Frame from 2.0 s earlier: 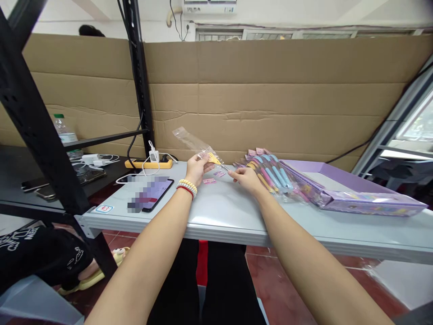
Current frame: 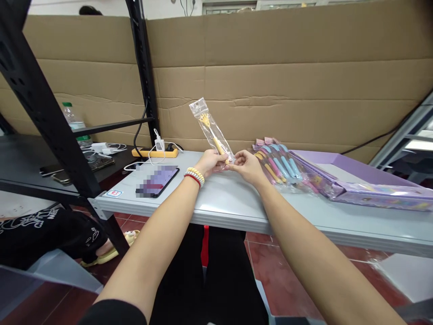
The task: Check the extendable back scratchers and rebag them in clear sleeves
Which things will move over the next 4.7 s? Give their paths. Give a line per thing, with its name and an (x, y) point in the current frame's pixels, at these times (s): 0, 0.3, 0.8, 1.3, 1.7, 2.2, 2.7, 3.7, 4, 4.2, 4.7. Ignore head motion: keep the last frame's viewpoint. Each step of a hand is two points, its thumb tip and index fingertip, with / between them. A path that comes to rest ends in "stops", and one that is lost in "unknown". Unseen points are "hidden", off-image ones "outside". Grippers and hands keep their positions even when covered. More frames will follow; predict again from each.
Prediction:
yellow extendable back scratcher: (213, 136) (216, 141) (206, 141) (221, 143) (223, 137) (230, 138) (216, 128) (224, 137) (230, 143) (231, 144) (220, 140)
clear plastic sleeve: (212, 131) (215, 136) (203, 139) (219, 136) (221, 130) (231, 131) (215, 123) (228, 129) (238, 137) (238, 137) (220, 133)
small pink label: (217, 170) (217, 170) (217, 170) (217, 170) (217, 170) (217, 170) (217, 170) (217, 170) (217, 170) (224, 174) (228, 165)
left hand: (232, 156)/(230, 158) (233, 158)/(230, 160) (223, 156)/(221, 155) (233, 158)/(229, 160) (238, 162)/(231, 165) (233, 165)/(229, 164) (223, 154)/(222, 152) (214, 162)/(217, 157) (213, 162)/(218, 158) (216, 163)/(219, 160) (226, 161)/(221, 160)
right hand: (224, 167)/(235, 160) (226, 164)/(234, 160) (230, 163)/(233, 154) (224, 163)/(232, 166) (227, 161)/(235, 166) (224, 163)/(233, 168) (231, 156)/(232, 160) (222, 177)/(223, 175) (220, 174)/(222, 172) (221, 178)/(224, 175) (220, 170)/(226, 162)

